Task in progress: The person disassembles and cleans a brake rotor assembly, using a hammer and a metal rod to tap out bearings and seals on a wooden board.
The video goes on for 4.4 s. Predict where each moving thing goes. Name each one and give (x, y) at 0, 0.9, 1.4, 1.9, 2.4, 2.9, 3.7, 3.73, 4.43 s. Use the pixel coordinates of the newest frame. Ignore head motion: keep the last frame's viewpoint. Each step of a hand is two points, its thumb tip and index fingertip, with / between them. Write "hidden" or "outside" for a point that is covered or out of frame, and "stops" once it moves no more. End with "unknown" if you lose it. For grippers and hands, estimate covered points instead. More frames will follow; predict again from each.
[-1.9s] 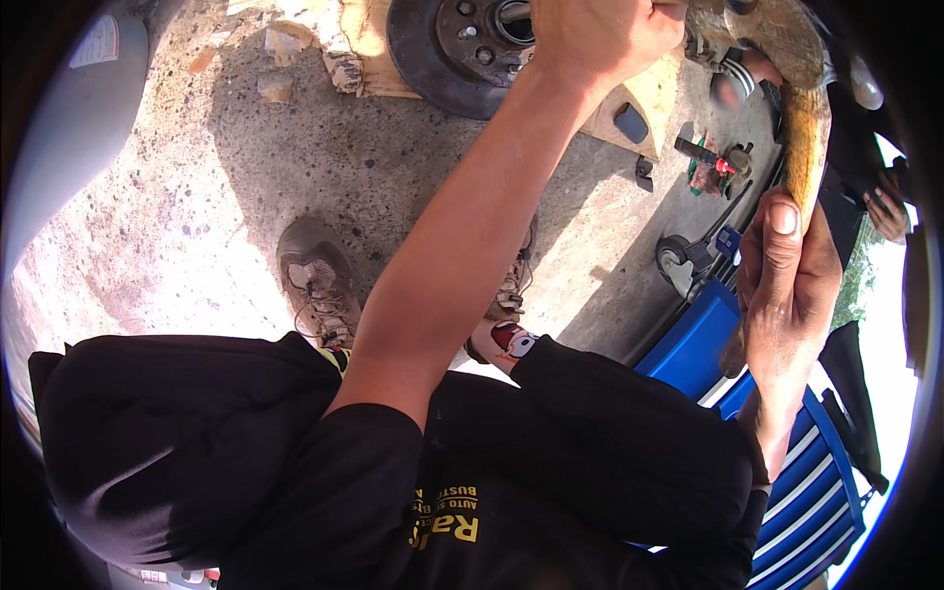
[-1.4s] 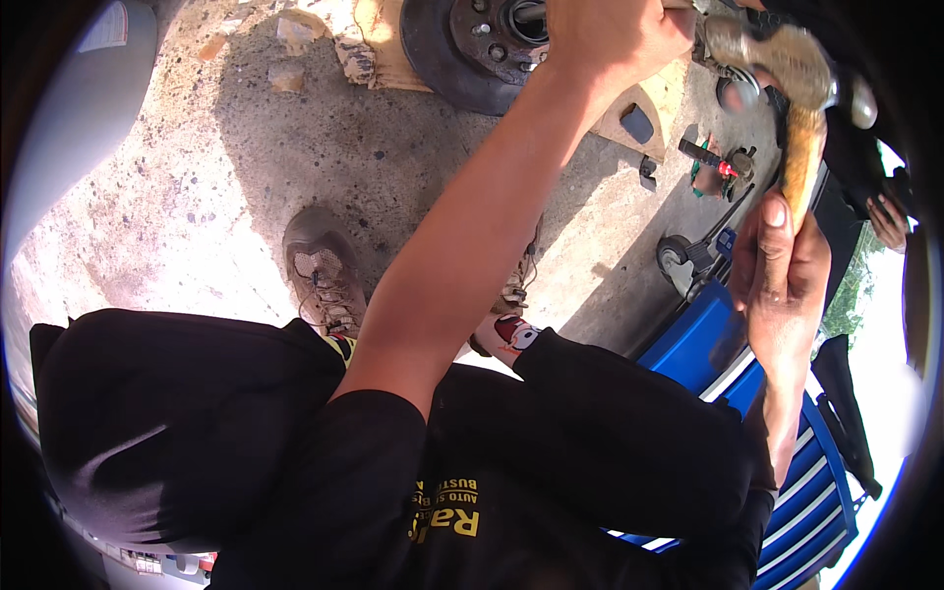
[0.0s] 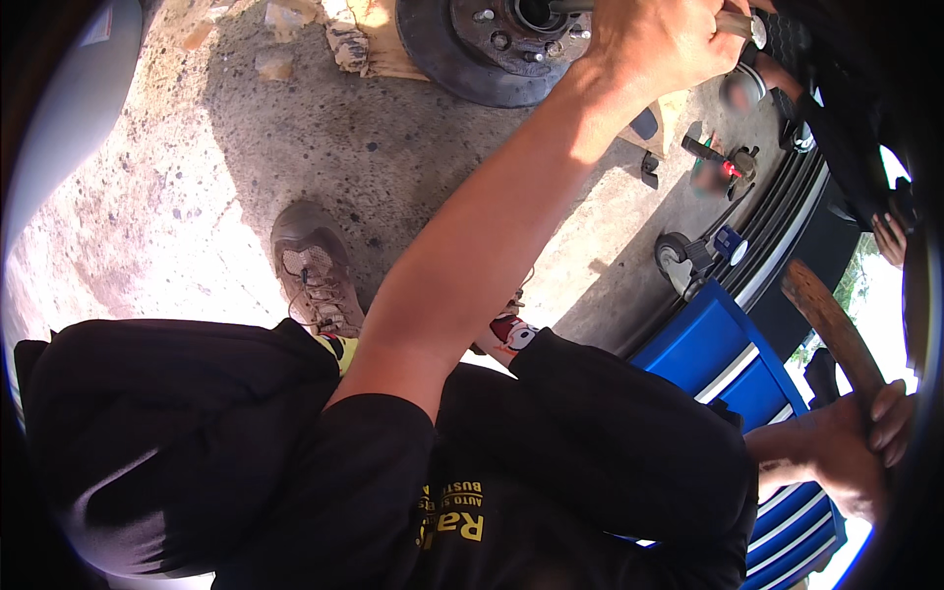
ball-peen hammer with wooden handle: (863, 376) (876, 261) (860, 342) (875, 307) (859, 229) (843, 335) (878, 242) (871, 226) (879, 280)
metal rod: (656, 12) (678, 12) (691, 12) (669, 29) (645, 22) (645, 21) (659, 24) (651, 22) (646, 21)
left hand: (722, 26)/(728, 10) (722, 6)/outside (725, 18)/outside (742, 58)/(739, 23) (708, 23)/outside (701, 25)/outside (709, 15)/outside (712, 15)/outside (703, 27)/outside

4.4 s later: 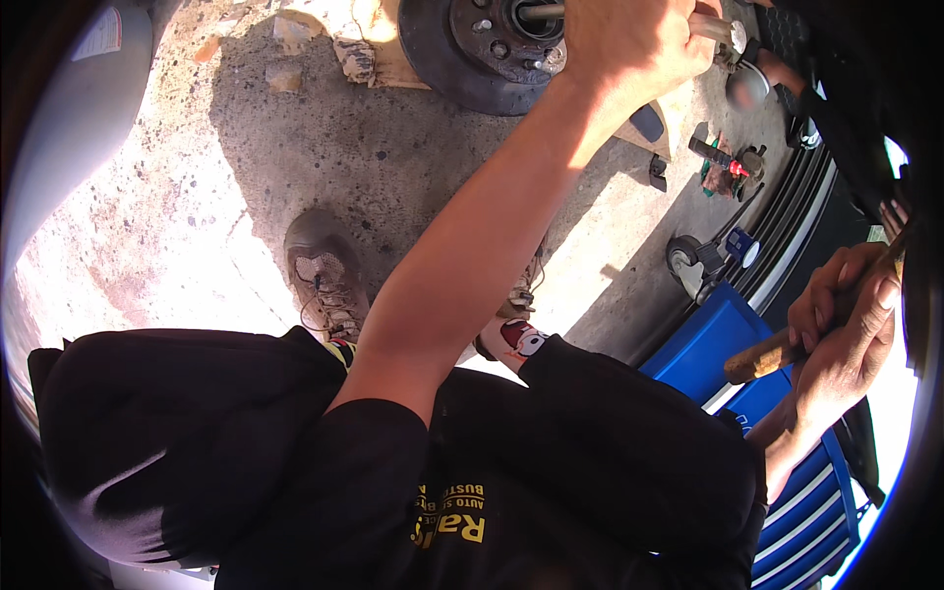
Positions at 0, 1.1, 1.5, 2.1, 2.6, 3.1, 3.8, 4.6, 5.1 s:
ball-peen hammer with wooden handle: (885, 265) (836, 191) (874, 251) (879, 263) (785, 253) (638, 210) stops
metal rod: (634, 16) outside (658, 18) (647, 10) (722, 117) (611, 187) stops
brake rotor and hub assembly: (504, 27) (504, 27) (504, 27) (504, 27) (504, 27) (504, 27) (499, 27) (487, 83) (586, 37)
left hand: (695, 20)/outside outside (720, 31)/outside (704, 14)/outside (784, 108)/(755, 120) (646, 139)/(631, 114) outside (401, 67)/(412, 96) outside
right hand: (885, 270)/(843, 267) (800, 216)/(762, 220) (864, 271)/(828, 264) (887, 272)/(850, 264) (759, 253)/(737, 263) (656, 192)/(660, 179) outside (547, 27)/(548, 27) (702, 49)/(705, 49)

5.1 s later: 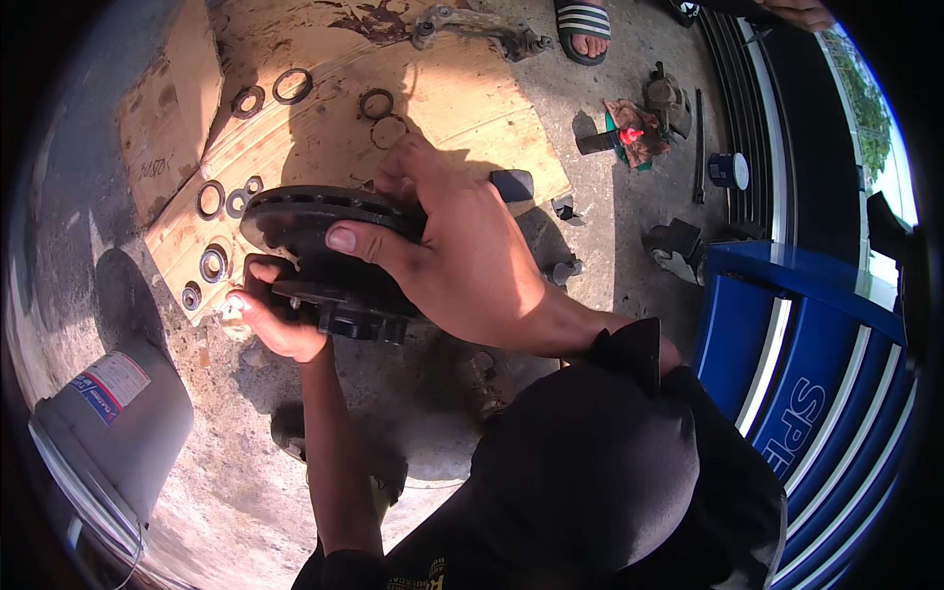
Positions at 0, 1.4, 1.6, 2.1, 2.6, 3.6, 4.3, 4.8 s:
brake rotor and hub assembly: (342, 258) (279, 282) (279, 279) (278, 278) (284, 284) (274, 310) (321, 260) (324, 246)
left hand: (229, 292)/(282, 271) (177, 288)/(177, 266) (171, 279)/(172, 259) (174, 282)/(174, 257) (214, 333)/(185, 284) (223, 369)/(195, 338) (217, 343)/(239, 283) (117, 324)/(113, 296)
right hand: (348, 237)/(392, 179) (386, 303)/(381, 295) (390, 287)/(383, 278) (388, 285)/(379, 278) (398, 286)/(385, 276) (346, 244)/(349, 232) (385, 152)/(404, 181) (620, 421)/(450, 426)

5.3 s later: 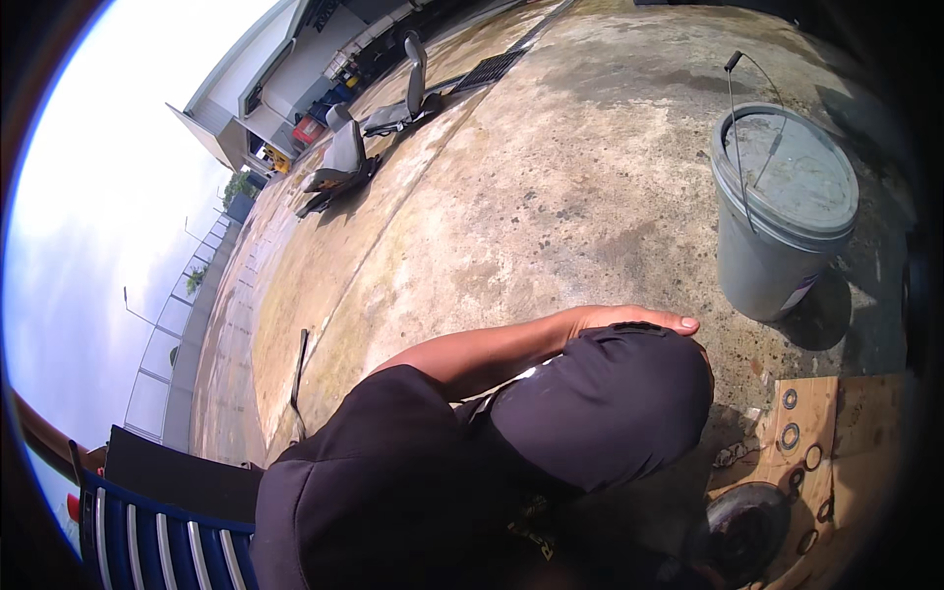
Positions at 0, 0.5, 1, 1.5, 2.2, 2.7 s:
left hand: (686, 316)/(682, 359) (623, 312)/(635, 337) (671, 333)/(685, 341) (730, 465)/(753, 453) (759, 480)/(768, 471) (746, 475)/(761, 470)
right hand: (750, 544)/(771, 531) (769, 572)/(778, 570) outside unknown

